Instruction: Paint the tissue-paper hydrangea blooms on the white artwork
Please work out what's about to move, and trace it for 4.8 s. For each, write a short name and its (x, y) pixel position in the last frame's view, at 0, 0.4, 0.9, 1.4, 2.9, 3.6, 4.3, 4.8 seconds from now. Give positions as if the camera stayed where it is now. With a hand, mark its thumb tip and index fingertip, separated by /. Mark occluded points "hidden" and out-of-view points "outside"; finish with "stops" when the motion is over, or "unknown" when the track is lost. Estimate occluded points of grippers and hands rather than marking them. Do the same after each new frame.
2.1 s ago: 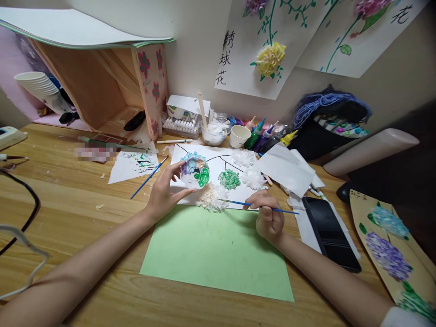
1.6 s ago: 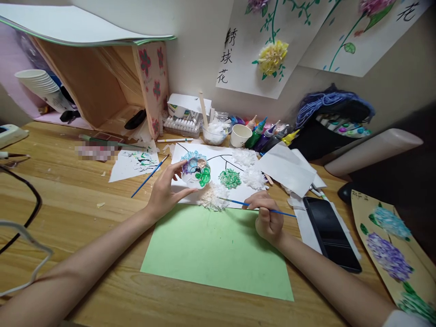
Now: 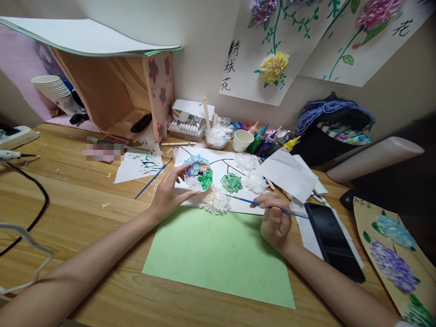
small clear paint palette: (198, 176) (202, 180) (202, 182) (193, 169) (194, 171) (194, 171) (199, 178) (202, 181)
thin blue paintbrush: (267, 206) (248, 197) (246, 196) (262, 217) (256, 213) (257, 216) (246, 197) (244, 195)
left hand: (198, 191)/(190, 164) (199, 195)/(196, 168) (201, 198)/(197, 169) (193, 181)/(182, 159) (195, 184)/(184, 161) (195, 184)/(184, 161) (199, 193)/(193, 166) (201, 198)/(196, 168)
right hand: (273, 208)/(259, 208) (257, 207)/(242, 196) (256, 205)/(241, 196) (265, 218)/(257, 218) (256, 216)/(247, 215) (257, 217)/(248, 217) (252, 205)/(240, 196) (251, 204)/(239, 195)

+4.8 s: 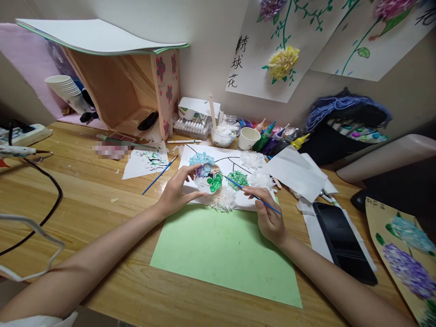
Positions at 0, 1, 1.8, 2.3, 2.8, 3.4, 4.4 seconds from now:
small clear paint palette: (208, 178) (202, 170) stops
thin blue paintbrush: (251, 193) (265, 217) (265, 219) (261, 215) (258, 204) stops
left hand: (207, 195)/(202, 165) (204, 185)/(194, 159) stops
right hand: (258, 201)/(245, 192) (265, 219)/(259, 219) (265, 219)/(258, 222) (265, 215)/(257, 219) (264, 200)/(256, 205) (267, 203)/(258, 208) (262, 206)/(253, 209)

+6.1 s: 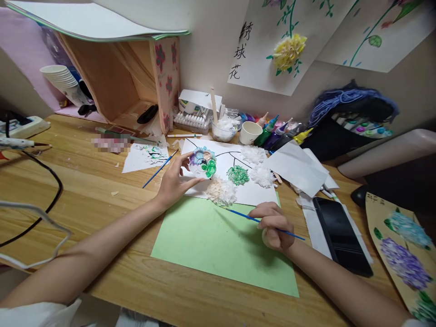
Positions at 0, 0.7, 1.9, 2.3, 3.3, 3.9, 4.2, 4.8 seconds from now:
thin blue paintbrush: (262, 223) (253, 219) (257, 216) (259, 195) hidden (257, 214) (260, 214) (256, 215)
right hand: (266, 230)/(256, 228) (260, 222)/(250, 226) (265, 220)/(254, 223) (269, 206)/(257, 198) unknown

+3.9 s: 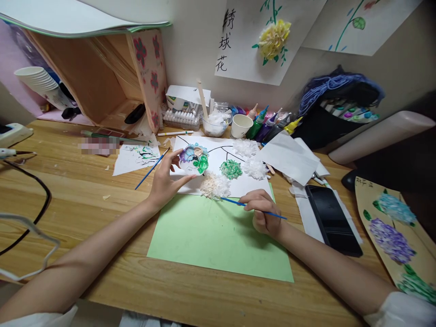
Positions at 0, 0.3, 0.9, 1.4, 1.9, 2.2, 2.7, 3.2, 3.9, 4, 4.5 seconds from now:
small clear paint palette: (194, 160) (194, 161) (194, 160) (194, 160) (200, 170) (201, 170) (194, 161) stops
thin blue paintbrush: (249, 206) (251, 206) (248, 208) (262, 210) (240, 186) (245, 188) (255, 215) (249, 213) (258, 215) (255, 213) (258, 214)
left hand: (196, 175)/(184, 150) (196, 175)/(184, 150) (196, 175)/(184, 150) (196, 176)/(185, 150) (200, 187)/(193, 157) (200, 186)/(193, 157) (196, 175)/(184, 150) stops
right hand: (256, 211)/(245, 211) (256, 210)/(245, 210) (256, 211)/(245, 213) (267, 214)/(253, 212) (248, 196)/(237, 188) (253, 197)/(241, 189) (261, 222)/(249, 221) (258, 217)/(246, 221) (262, 219)/(252, 222) stops

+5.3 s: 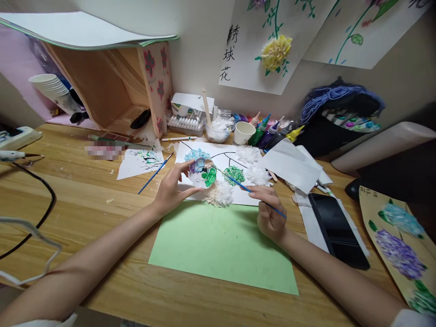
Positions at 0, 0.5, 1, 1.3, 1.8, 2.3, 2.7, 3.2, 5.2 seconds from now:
thin blue paintbrush: (251, 192) (250, 194) (258, 210) (263, 220) (263, 221) (264, 219) (262, 218) (248, 203) hidden

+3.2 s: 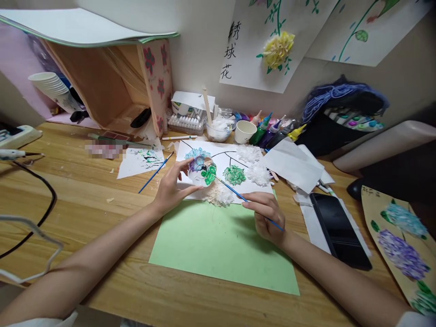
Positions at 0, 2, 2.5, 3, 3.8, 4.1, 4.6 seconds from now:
thin blue paintbrush: (249, 203) hidden hidden hidden (248, 190) (243, 190) (260, 198)

